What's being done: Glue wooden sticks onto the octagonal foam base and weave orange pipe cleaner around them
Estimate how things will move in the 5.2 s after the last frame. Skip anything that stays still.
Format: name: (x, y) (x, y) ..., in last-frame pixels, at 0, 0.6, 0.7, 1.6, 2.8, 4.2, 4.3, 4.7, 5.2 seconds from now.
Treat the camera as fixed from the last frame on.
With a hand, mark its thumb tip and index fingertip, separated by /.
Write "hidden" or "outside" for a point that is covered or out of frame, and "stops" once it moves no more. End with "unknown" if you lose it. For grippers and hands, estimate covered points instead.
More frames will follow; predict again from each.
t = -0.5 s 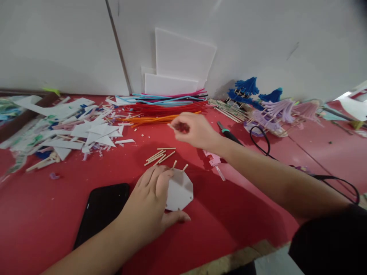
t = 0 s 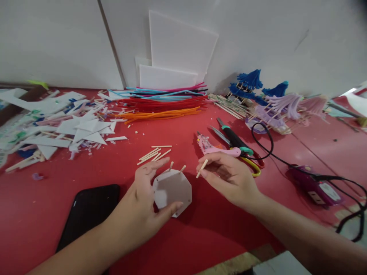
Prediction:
white octagonal foam base: (172, 192) (176, 209) (177, 206) (178, 203) (178, 203) (176, 199) stops
short wooden stick: (202, 169) (210, 172) (205, 167) (195, 181) (193, 182) (187, 174) stops
left hand: (175, 200)/(164, 164) (165, 187)/(165, 176) (164, 185)/(165, 175) (177, 212)/(170, 174) (177, 211)/(171, 173) (174, 203)/(170, 171) (171, 199)/(171, 169) (169, 197)/(170, 171) (170, 196)/(169, 171)
right hand: (202, 171)/(200, 165) (206, 173)/(205, 164) (206, 169)/(203, 165) (199, 184)/(195, 183) (195, 184)/(192, 184) (201, 170)/(192, 159) (191, 179)/(181, 170) (190, 176)/(185, 177) (189, 178)/(183, 175)

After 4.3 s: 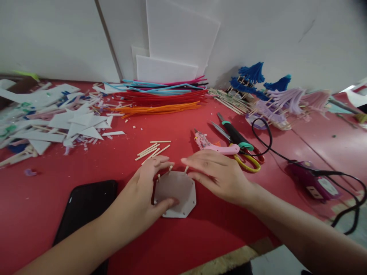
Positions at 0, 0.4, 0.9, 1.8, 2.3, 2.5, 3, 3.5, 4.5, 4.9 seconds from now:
white octagonal foam base: (175, 195) (175, 194) (175, 194) (175, 193) (172, 188) stops
pink hot glue gun: (209, 146) (209, 146) (209, 146) (207, 149) (225, 155) (222, 156) (220, 158) stops
short wooden stick: (186, 169) (186, 172) (187, 171) (180, 163) stops
left hand: (170, 194)/(170, 164) (168, 192)/(169, 167) (169, 191)/(167, 166) (171, 192)/(167, 171) (166, 187)/(162, 168) stops
right hand: (191, 174)/(180, 165) (190, 171)/(184, 173) (189, 173)/(182, 170) (228, 155)/(212, 141) (232, 160)/(231, 160) (229, 163)/(228, 164) stops

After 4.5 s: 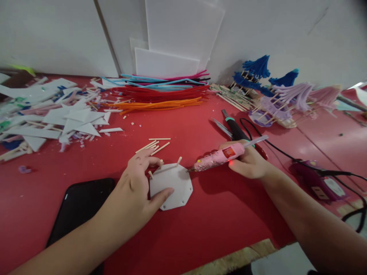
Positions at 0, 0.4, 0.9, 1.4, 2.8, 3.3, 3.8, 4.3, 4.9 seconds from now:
pink hot glue gun: (219, 157) (219, 158) (220, 157) (222, 143) (209, 139) stops
short wooden stick: (161, 148) (161, 148) (161, 148) (161, 148) (202, 150) (194, 164) (190, 169) stops
right hand: (229, 162)/(232, 164) (230, 163)/(233, 163) (230, 163)/(233, 163) (230, 152)/(225, 150) (201, 156)/(200, 152) (197, 168)/(193, 159) (194, 171)/(189, 167) stops

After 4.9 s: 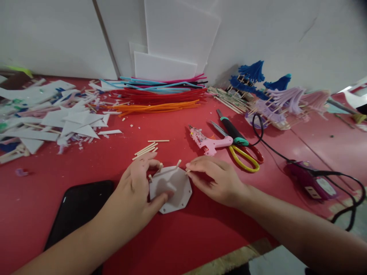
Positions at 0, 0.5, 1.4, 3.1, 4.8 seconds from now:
white octagonal foam base: (170, 190) (171, 190) (176, 189) (176, 180) (170, 180)
pink hot glue gun: (207, 142) (207, 142) (207, 142) (207, 142) (215, 142)
short wooden stick: (178, 164) (178, 164) (178, 164) (165, 147) (163, 157)
short wooden stick: (188, 171) (188, 171) (192, 168) (177, 145) (175, 155)
left hand: (164, 189)/(160, 168) (170, 193)/(161, 164) (175, 205)/(164, 166) (173, 198)/(127, 136) (173, 207)/(161, 163)
right hand: (192, 174)/(187, 171) (192, 174)/(186, 172) (200, 168)/(191, 163) (221, 149)/(221, 135) (221, 150)/(211, 141)

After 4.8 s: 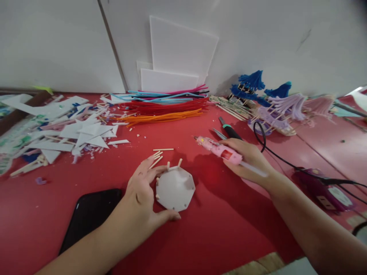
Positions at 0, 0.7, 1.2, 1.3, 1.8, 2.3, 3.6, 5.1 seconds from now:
white octagonal foam base: (175, 189) (175, 193) (175, 192) (175, 192) (175, 193) (176, 193) (176, 197) (178, 196)
pink hot glue gun: (219, 150) (220, 163) (218, 163) (217, 163) (217, 163) (220, 168) (208, 147) (208, 147)
short wooden stick: (168, 166) (164, 173) stops
short wooden stick: (163, 150) (163, 150) (163, 150) (163, 150) (163, 150) (163, 150) (179, 144) (191, 171)
right hand: (226, 158)/(215, 149) (229, 169)/(230, 168) (227, 169)/(232, 169) (227, 169)/(232, 168) (227, 168)/(232, 168) (225, 169)/(223, 169) (184, 148)/(181, 147) (195, 174)/(190, 171)

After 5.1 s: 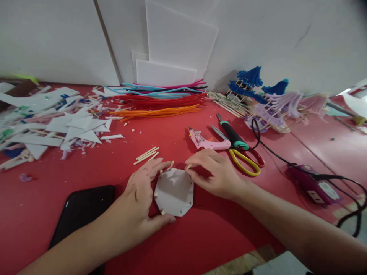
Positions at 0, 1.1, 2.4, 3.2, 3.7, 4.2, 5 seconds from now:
white octagonal foam base: (174, 192) (174, 192) (175, 187) (178, 182) (178, 182) (178, 182) (187, 188)
pink hot glue gun: (205, 143) (205, 143) (225, 158) (227, 160) (222, 162) stops
short wooden stick: (161, 173) (161, 173) (161, 173) (161, 173) (161, 173) (161, 173) (171, 193)
short wooden stick: (171, 165) (171, 165) (171, 165) (171, 165) (171, 165) (171, 165) (170, 178)
short wooden stick: (188, 167) (188, 168) (184, 157) (184, 157) (184, 157) (184, 157) (182, 163)
left hand: (171, 211)/(168, 166) (172, 212)/(167, 168) (174, 208)/(163, 163) (152, 171)/(150, 153) (142, 158)/(143, 153) (134, 156)/(137, 150) (179, 207)/(169, 167)
right hand: (191, 170)/(187, 167) (191, 170)/(188, 169) (227, 163)/(222, 161) (230, 165)/(229, 164) (230, 165)/(228, 166) (230, 165)/(232, 166) (229, 166)/(228, 167)

